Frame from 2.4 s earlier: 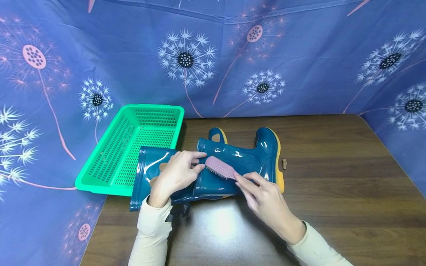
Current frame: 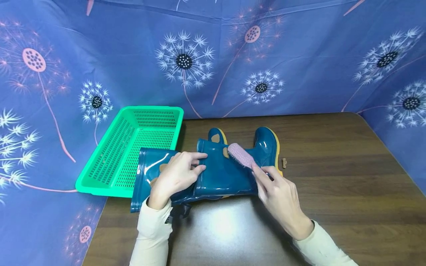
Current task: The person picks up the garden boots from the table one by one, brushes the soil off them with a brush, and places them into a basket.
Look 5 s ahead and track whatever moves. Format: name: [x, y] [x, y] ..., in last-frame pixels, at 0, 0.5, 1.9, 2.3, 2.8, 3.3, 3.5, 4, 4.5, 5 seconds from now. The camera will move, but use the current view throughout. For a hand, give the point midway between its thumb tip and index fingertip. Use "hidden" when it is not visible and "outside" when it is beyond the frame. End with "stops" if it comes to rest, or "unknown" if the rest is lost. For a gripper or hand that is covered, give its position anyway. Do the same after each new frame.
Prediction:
teal rubber boot with yellow sole: [238, 170] [238, 170] [238, 170] [242, 169] [258, 174] [266, 183] [266, 187] [268, 191] [274, 191] [304, 185]
pink scrubbing brush: [244, 157] [247, 160] [283, 191] [312, 174] [333, 151] [352, 145] [353, 145] [353, 147] [350, 150] [347, 152]
small brown soil clump: [226, 152] hidden hidden [284, 197] stops
left hand: [211, 163] [211, 163] [212, 163] [216, 158] [230, 145] [264, 141] [269, 144] [273, 154] [281, 162] [293, 150]
right hand: [259, 172] [263, 171] [306, 205] [330, 191] [352, 165] [371, 156] [374, 158] [375, 161] [372, 163] [368, 166]

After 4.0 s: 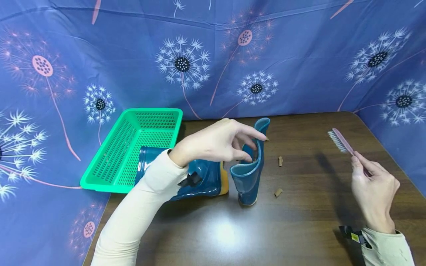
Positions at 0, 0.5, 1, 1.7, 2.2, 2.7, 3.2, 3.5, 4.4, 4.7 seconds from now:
teal rubber boot with yellow sole: [249, 176] [253, 177] [277, 170] [298, 158] [282, 154] [253, 151] [233, 152] [230, 155] [217, 153] [218, 153]
pink scrubbing brush: [344, 143] [342, 146] [339, 148] [339, 156] [330, 152] [322, 153] [311, 151] [284, 152] [232, 149] [233, 150]
oval brown soil clump: hidden hidden [265, 165] [283, 155] [282, 147] [252, 141] [228, 147] [220, 151] stops
round brown soil clump: hidden hidden [276, 161] [304, 138] [292, 115] [248, 116] [208, 129] [197, 137] stops
left hand: [264, 149] [272, 156] [282, 145] [297, 122] [286, 110] [249, 109] [198, 130] [187, 136] [190, 139] [189, 138]
right hand: [365, 156] [362, 158] [359, 161] [354, 162] [349, 164] [342, 166] [329, 164] [302, 163] [245, 162] [245, 162]

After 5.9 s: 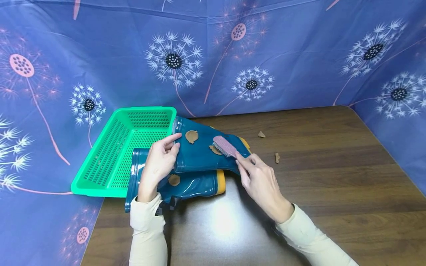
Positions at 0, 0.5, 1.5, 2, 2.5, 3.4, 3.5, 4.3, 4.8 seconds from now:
pink scrubbing brush: [228, 148] [234, 150] [225, 148] [233, 151] [223, 152] [227, 148] [226, 151] [236, 148] [232, 149]
oval brown soil clump: [215, 150] [215, 150] [215, 150] [215, 150] [215, 150] [216, 150] [216, 151] [222, 147] [235, 136]

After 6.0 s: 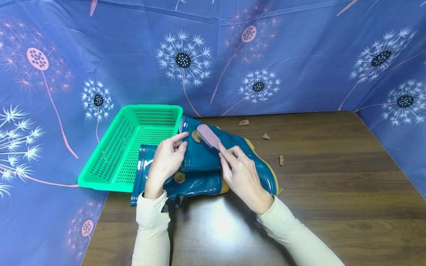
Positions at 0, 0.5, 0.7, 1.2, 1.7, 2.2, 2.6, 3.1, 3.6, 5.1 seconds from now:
pink scrubbing brush: [211, 138] [212, 138] [205, 139] [210, 138] [207, 136] [214, 138] [215, 136] [206, 141] [218, 136] [233, 140]
round brown soil clump: [196, 136] [198, 135] [197, 135] [196, 134] [197, 135] [199, 135] [199, 134] [200, 134] [200, 134] [231, 149]
right hand: [224, 150] [220, 150] [219, 151] [220, 148] [217, 151] [220, 150] [221, 149] [220, 151] [222, 148] [236, 150]

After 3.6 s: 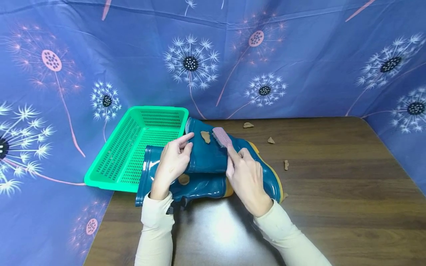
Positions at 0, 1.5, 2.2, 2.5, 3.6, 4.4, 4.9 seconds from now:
teal rubber boot with yellow sole: [218, 157] [221, 156] [229, 156] [230, 157] [243, 158] [250, 160] [257, 157]
pink scrubbing brush: [224, 139] [238, 143] [271, 149] [273, 148] [324, 153] [327, 158] [327, 158]
round brown soil clump: [206, 137] [236, 152] hidden hidden [267, 164] stops
left hand: [195, 138] [196, 138] [197, 137] [199, 137] [245, 110] [253, 117] [264, 114]
right hand: [227, 151] [241, 153] [277, 158] [285, 158] [343, 168] [348, 174] [348, 174]

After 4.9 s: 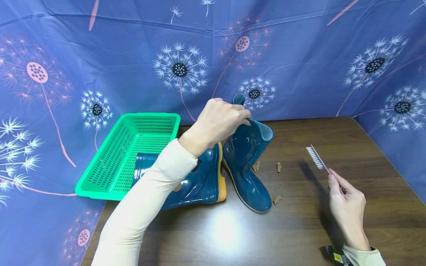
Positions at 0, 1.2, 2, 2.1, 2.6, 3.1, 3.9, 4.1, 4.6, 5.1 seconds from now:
teal rubber boot with yellow sole: [246, 161] [243, 166] [239, 165] [239, 165] [231, 159] [224, 145] [179, 132] [165, 129] [126, 121] [103, 119]
pink scrubbing brush: [317, 159] [311, 160] [309, 160] [308, 160] [307, 161] stops
left hand: [251, 118] [241, 126] [242, 137] [239, 137] [232, 127] [224, 102] [173, 83] [157, 79] [99, 62] [63, 65]
right hand: [339, 174] [332, 176] [331, 175] [330, 175] [329, 176] stops

